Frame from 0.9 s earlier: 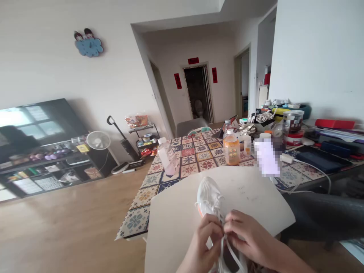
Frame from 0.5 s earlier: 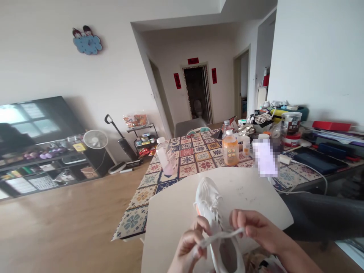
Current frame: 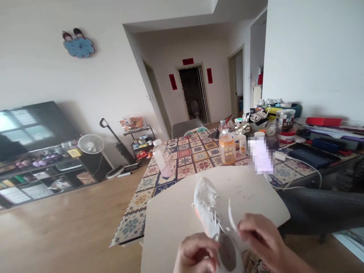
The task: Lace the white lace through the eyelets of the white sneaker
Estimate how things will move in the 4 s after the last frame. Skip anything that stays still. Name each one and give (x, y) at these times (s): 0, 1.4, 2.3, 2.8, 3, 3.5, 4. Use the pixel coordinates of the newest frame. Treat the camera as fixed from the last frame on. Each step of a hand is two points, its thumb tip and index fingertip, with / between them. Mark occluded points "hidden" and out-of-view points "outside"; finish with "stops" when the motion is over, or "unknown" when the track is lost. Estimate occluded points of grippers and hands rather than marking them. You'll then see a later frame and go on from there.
white shoelace: (226, 228) (224, 238) (223, 231) (219, 229) (218, 226) (220, 228) (222, 227)
left hand: (212, 272)/(217, 255) (216, 236)/(215, 242) (212, 240)/(210, 244) (207, 246)/(207, 253) (210, 248)/(213, 251) (223, 234)/(220, 226) (224, 233)/(221, 238)
right hand: (240, 232)/(239, 237) (235, 244)/(232, 250) (230, 224)/(239, 231) (242, 239)/(246, 240) (235, 234)/(234, 235) (222, 231)/(223, 234) (224, 222)/(227, 230)

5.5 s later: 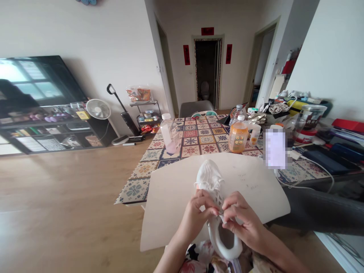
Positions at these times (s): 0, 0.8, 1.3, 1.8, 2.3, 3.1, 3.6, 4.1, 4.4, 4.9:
white shoelace: (220, 213) (221, 215) (222, 233) (224, 228) (220, 218) (227, 230) (228, 225) (227, 230) (224, 226) (221, 211)
left hand: (220, 208)/(217, 215) (223, 226)/(219, 215) (219, 226)/(224, 229) (228, 232)/(221, 232) (195, 233)/(190, 232) (234, 239)/(226, 237) (234, 236)/(223, 241) (231, 238)/(225, 237) (229, 236)/(218, 235) (178, 192)/(176, 197)
right hand: (223, 223)/(226, 227) (227, 222)/(227, 228) (228, 213)/(225, 217) (227, 223)/(228, 227) (264, 230)/(264, 237) (234, 240)/(225, 236) (238, 228)/(232, 225) (236, 232)/(232, 235) (231, 239)/(223, 238) (263, 187)/(260, 201)

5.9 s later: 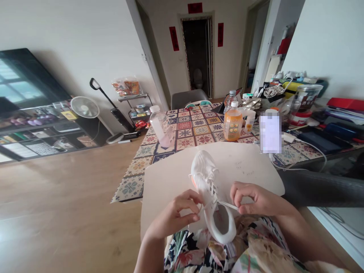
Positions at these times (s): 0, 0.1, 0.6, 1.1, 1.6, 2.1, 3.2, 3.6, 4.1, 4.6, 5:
white shoelace: (216, 202) (216, 201) (217, 199) (219, 198) (216, 198) (216, 201) (216, 199) (219, 212) (216, 211) (215, 203) (222, 202)
left hand: (201, 219)/(198, 223) (200, 217)/(200, 220) (220, 205)/(218, 205) (220, 202)/(215, 205) (218, 203)/(214, 203) (216, 197)/(211, 202) (207, 188)/(203, 184) (215, 212)/(214, 206) (221, 214)/(214, 216) (158, 215)/(166, 222) (216, 236)/(219, 222)
right hand: (236, 215)/(239, 214) (240, 210)/(238, 209) (217, 200)/(216, 201) (220, 194)/(220, 198) (220, 202)/(215, 203) (220, 204)/(218, 202) (223, 219)/(228, 219) outside (220, 209)/(217, 210) (270, 195)/(268, 203) (244, 202)/(242, 205)

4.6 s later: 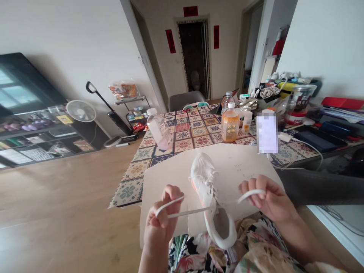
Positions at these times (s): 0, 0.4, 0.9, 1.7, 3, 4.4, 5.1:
white shoelace: (214, 206) (221, 205) (223, 222) (221, 223) (215, 205) (219, 205) (218, 201)
left hand: (156, 219)/(165, 227) (215, 239)/(218, 225) (230, 227)/(224, 230) (227, 226)/(223, 225) (199, 213)/(200, 222) (218, 206)/(214, 210) (215, 202)/(216, 206)
right hand: (268, 196)/(267, 204) (243, 204)/(241, 207) (235, 222)/(231, 228) (229, 229)/(221, 228) (228, 206)/(231, 207) (222, 202)/(222, 207) (218, 202)/(218, 203)

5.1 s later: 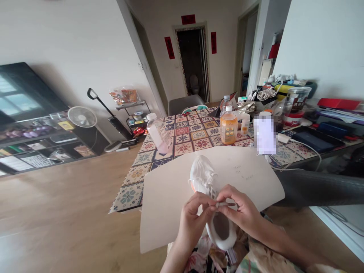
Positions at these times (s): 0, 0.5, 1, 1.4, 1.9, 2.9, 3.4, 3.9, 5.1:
white shoelace: (217, 204) (216, 205) (212, 200) (214, 207) (217, 215) (218, 218) (214, 209) (218, 206) (220, 214)
left hand: (214, 205)/(215, 209) (213, 202)/(211, 209) (203, 193)/(204, 201) (207, 201)/(204, 198) (212, 214)/(212, 213) (218, 239)/(212, 238) outside/(167, 262) (185, 260)/(189, 260) (221, 221)/(221, 225)
right hand: (217, 205)/(217, 206) (219, 209)/(220, 211) (218, 232)/(227, 237) (221, 209)/(220, 212) (232, 235)/(234, 238) (223, 224)/(223, 226) (250, 232)/(252, 242) (285, 193)/(280, 206) (225, 225)/(219, 224)

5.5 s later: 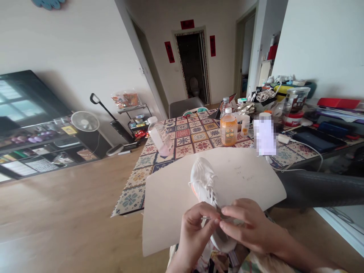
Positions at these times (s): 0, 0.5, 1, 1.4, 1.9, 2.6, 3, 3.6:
white shoelace: (220, 217) (218, 202) (214, 209) (213, 207) (216, 205) (213, 205) (214, 202) (215, 205)
left hand: (220, 220)/(220, 227) (167, 191)/(166, 192) (178, 192)/(175, 190) (199, 214)/(198, 223) (206, 224)/(206, 229) (216, 208)/(212, 201) (216, 207)/(212, 211) (215, 207)/(211, 211)
right hand: (229, 227)/(222, 229) (261, 179)/(260, 188) (238, 205)/(243, 212) (240, 224)/(242, 222) (231, 217)/(229, 215) (215, 206)/(212, 208) (216, 204)/(216, 208) (221, 210)/(211, 203)

